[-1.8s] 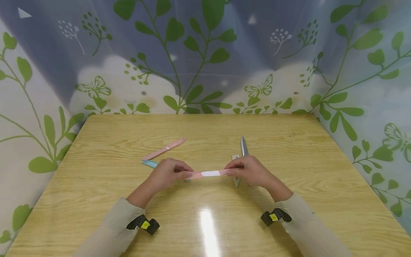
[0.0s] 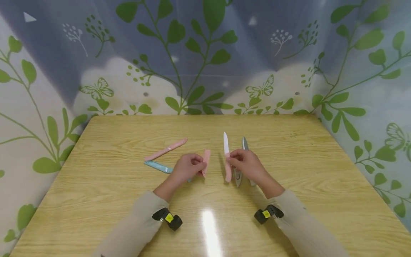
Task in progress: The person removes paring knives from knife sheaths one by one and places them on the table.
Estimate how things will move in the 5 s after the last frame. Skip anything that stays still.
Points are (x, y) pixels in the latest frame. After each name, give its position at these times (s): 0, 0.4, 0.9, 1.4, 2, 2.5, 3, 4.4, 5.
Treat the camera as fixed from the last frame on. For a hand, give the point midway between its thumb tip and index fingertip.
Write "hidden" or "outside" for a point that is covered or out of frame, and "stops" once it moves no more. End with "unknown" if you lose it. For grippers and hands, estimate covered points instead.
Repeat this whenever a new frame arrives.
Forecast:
small pink paring knife: (227, 157) (225, 161) (224, 165) (223, 168) (222, 168) (221, 169) (233, 171) stops
small pink sheath: (206, 163) (214, 168) (212, 174) (212, 175) (212, 174) (221, 175) stops
blue paring knife: (170, 171) (170, 171) (170, 171) (170, 171) (170, 171) (170, 171) (170, 171) (188, 175) (186, 175)
left hand: (206, 162) (214, 167) (213, 172) (211, 170) (211, 170) (207, 161) (195, 148) (173, 164) (171, 167)
right hand: (227, 157) (225, 160) (224, 163) (222, 165) (223, 164) (222, 161) (212, 161) (188, 174) (188, 176)

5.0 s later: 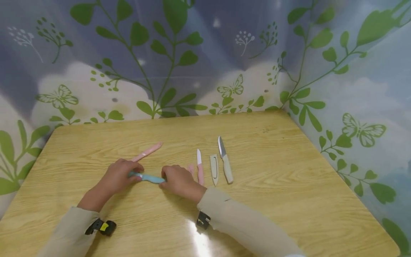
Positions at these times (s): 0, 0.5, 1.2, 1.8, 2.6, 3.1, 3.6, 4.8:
blue paring knife: (150, 178) (149, 179) (152, 175) (154, 175) (156, 177) (156, 177) (158, 175) (169, 163)
blue sheath: (134, 174) (136, 177) (138, 174) (142, 175) (146, 178) (145, 179) (142, 178) (138, 177)
right hand: (164, 180) (166, 179) (163, 177) (164, 173) (173, 173) (175, 173) (177, 173) (186, 165)

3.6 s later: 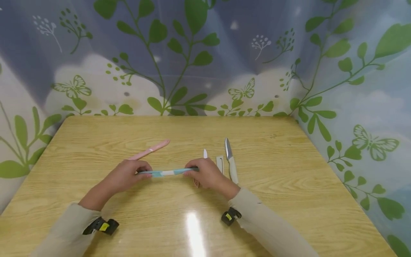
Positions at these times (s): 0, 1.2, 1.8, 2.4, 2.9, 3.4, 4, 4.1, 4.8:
blue paring knife: (175, 172) (185, 162) (189, 153) (182, 159) (184, 160) (184, 165) (183, 170) stops
blue sheath: (150, 173) (146, 172) (153, 167) (160, 167) (168, 168) (174, 172) (175, 175) stops
left hand: (155, 173) (149, 171) (160, 164) (164, 164) (170, 167) (176, 172) (172, 176) stops
right hand: (185, 171) (194, 164) (191, 158) (184, 166) (185, 167) (185, 171) stops

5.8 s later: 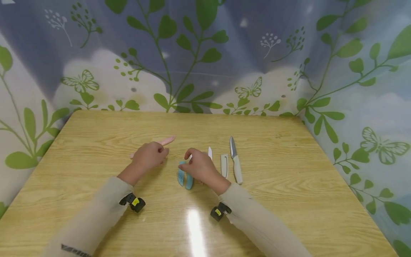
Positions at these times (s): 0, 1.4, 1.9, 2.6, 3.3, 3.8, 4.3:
long pink paring knife: (133, 156) (154, 147) (146, 150) (148, 151) (154, 152) (166, 168) (174, 178)
long pink sheath: (166, 141) (164, 143) (152, 148) (153, 149) (163, 149) (177, 162) (188, 165)
left hand: (168, 153) (152, 146) (151, 149) (152, 152) (159, 152) (170, 169) (174, 180)
right hand: (184, 161) (166, 141) (158, 141) (158, 145) (169, 147) (180, 157) (187, 155)

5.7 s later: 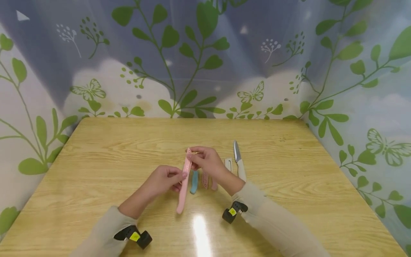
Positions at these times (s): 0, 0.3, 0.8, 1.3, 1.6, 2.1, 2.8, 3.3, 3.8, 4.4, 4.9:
long pink paring knife: (184, 188) (185, 187) (184, 173) (181, 166) (181, 165) (185, 162) (188, 162) (190, 166) (191, 166) stops
long pink sheath: (187, 163) (187, 162) (172, 153) (163, 153) (160, 157) (164, 161) (168, 164) (169, 165) (170, 166) (163, 164) (160, 164)
left hand: (189, 175) (189, 173) (181, 161) (176, 158) (172, 157) (171, 159) (172, 162) (174, 163) (174, 163) (167, 162) (163, 162)
right hand: (189, 152) (189, 152) (190, 159) (188, 171) (192, 168) (198, 161) (200, 158) (195, 164) (196, 165) (200, 164) (201, 164)

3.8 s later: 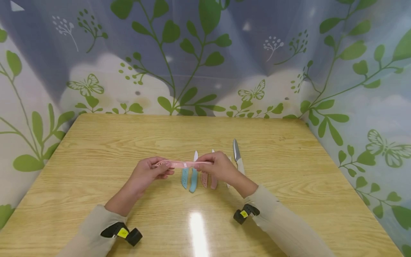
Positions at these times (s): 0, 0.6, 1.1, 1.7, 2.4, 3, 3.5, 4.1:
long pink paring knife: (191, 165) (194, 164) (194, 164) (192, 159) (188, 157) (180, 161) (176, 166) (174, 170)
long pink sheath: (170, 164) (162, 163) (159, 162) (152, 161) (158, 166) (164, 169) (165, 171) (164, 173)
left hand: (173, 162) (166, 161) (163, 160) (156, 157) (165, 162) (167, 161) (168, 166) (167, 171)
right hand: (196, 164) (200, 163) (201, 163) (198, 160) (187, 160) (181, 164) (178, 168) (176, 171)

